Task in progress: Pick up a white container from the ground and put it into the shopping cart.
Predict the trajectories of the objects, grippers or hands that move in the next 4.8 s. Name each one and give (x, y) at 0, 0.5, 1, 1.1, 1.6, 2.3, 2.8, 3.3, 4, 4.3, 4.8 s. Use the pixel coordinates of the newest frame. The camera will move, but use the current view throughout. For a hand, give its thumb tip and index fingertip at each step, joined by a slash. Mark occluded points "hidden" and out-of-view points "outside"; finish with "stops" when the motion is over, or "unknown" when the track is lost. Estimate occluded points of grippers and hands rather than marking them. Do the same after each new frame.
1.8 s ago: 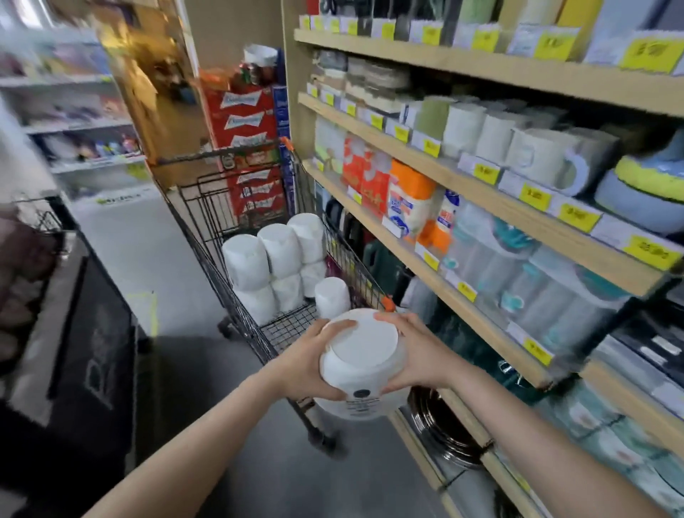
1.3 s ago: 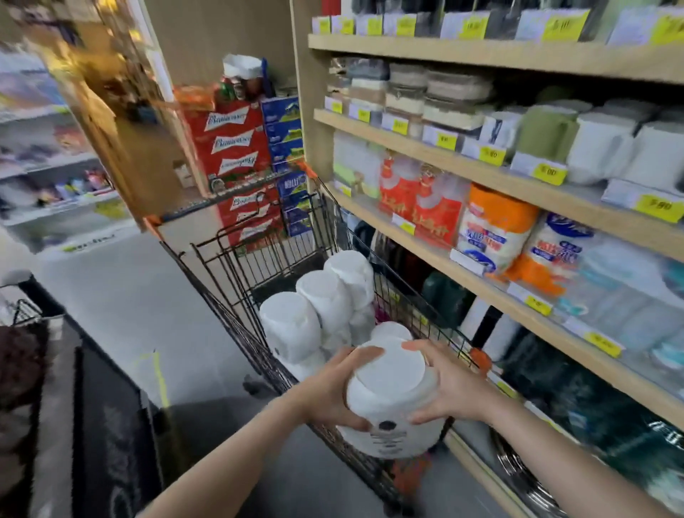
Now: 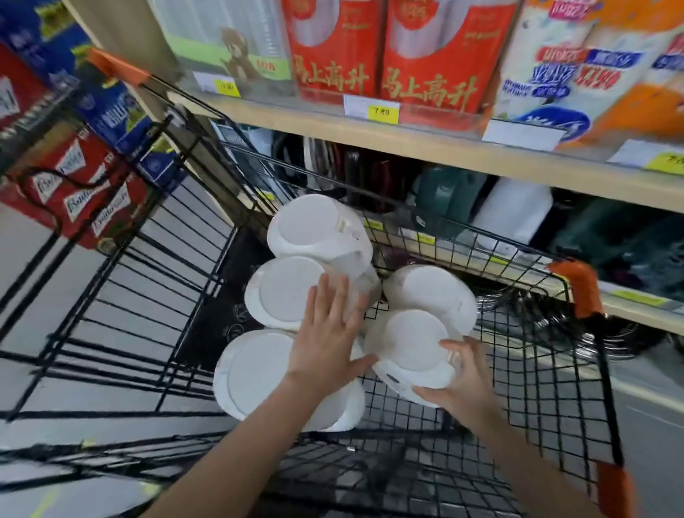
white plastic detergent jug: (415, 352) (439, 362) (431, 363) (437, 366) (449, 385) stops
left hand: (377, 351)/(363, 285) (394, 396)/(432, 348) (400, 384)/(429, 339) (413, 386)/(436, 339) outside unknown
right hand: (412, 395)/(434, 344) (451, 400)/(477, 354) (443, 400)/(470, 346) (465, 409)/(482, 354) outside unknown

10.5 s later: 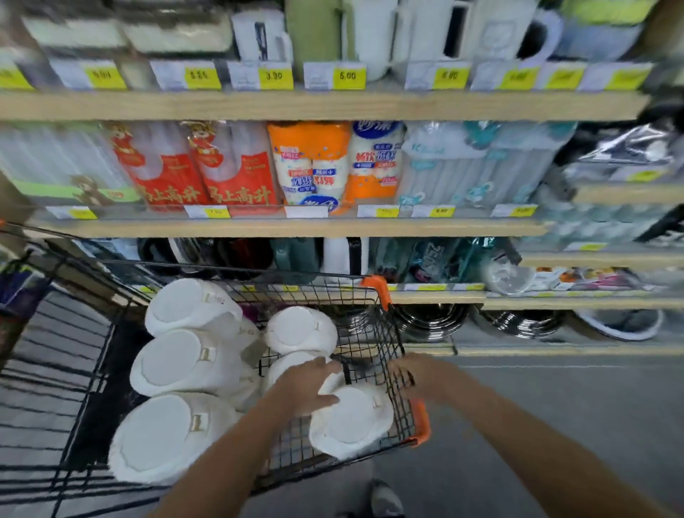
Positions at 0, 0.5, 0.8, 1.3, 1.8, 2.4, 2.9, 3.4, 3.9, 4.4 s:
left hand: (337, 395)/(338, 364) (520, 352)/(518, 325) outside outside outside outside outside outside outside outside
right hand: (399, 386)/(387, 366) (608, 402)/(601, 375) outside outside outside outside outside outside outside outside

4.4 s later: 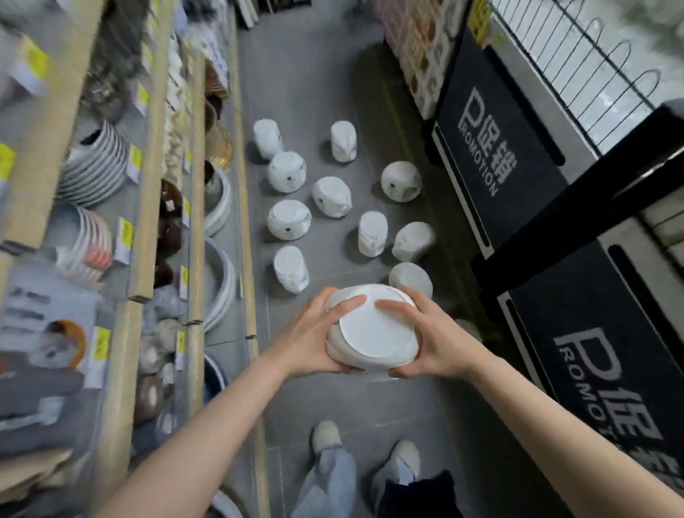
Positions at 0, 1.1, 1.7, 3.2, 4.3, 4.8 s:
white plastic detergent jug: (372, 327) (221, 483) outside hidden hidden hidden
left hand: (355, 369)/(364, 296) outside unknown
right hand: (387, 368)/(378, 296) (281, 481)/outside unknown

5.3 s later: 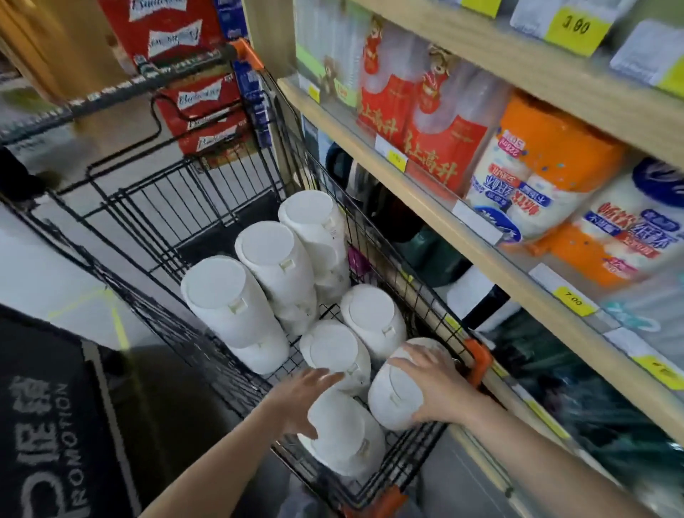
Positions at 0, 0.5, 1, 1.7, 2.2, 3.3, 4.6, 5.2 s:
white plastic detergent jug: (406, 385) (405, 381) (400, 382) (399, 395) (395, 390) (383, 377) hidden hidden
left hand: (317, 433)/(343, 368) (318, 458)/(369, 402) (345, 394)/(366, 354) (321, 389)/(360, 345) (318, 379)/(360, 345) (328, 372)/(342, 317) unknown
right hand: (404, 416)/(387, 352) (399, 422)/(408, 352) (388, 381)/(421, 339) (386, 360)/(413, 334) (374, 382)/(407, 341) (361, 382)/(410, 345) unknown

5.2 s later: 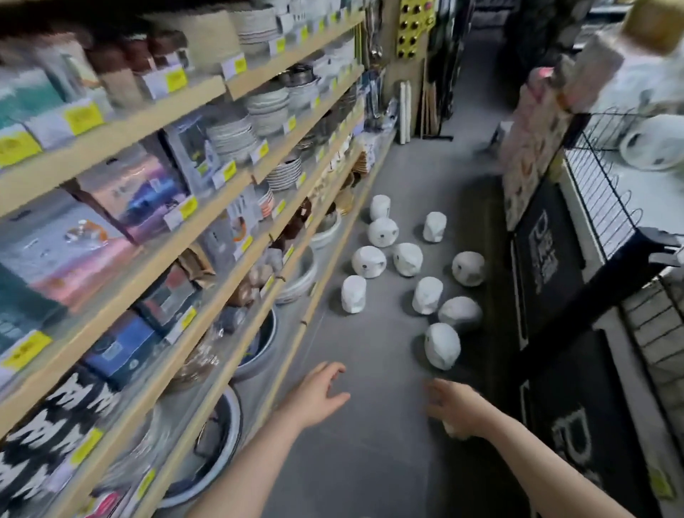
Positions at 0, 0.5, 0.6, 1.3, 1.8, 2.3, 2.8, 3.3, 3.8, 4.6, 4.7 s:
white plastic detergent jug: (457, 427) (457, 427) (457, 427) (457, 427) (465, 415) (431, 413) (434, 403) (456, 380) outside outside hidden
left hand: (349, 390)/(346, 367) (409, 297)/(409, 286) (416, 287)/(418, 278) (453, 300)/(466, 296) (450, 389)/(480, 395) (413, 389)/(448, 394) (424, 381)/(456, 388) (441, 339)/(487, 360) (417, 451)/outside unknown
right hand: (423, 409)/(423, 389) (465, 327)/(468, 318) (469, 320)/(473, 313) (474, 339)/(494, 344) (447, 396)/(481, 409) (425, 405)/(455, 404) (428, 391)/(460, 395) (434, 350)/(485, 364) (391, 464)/outside unknown

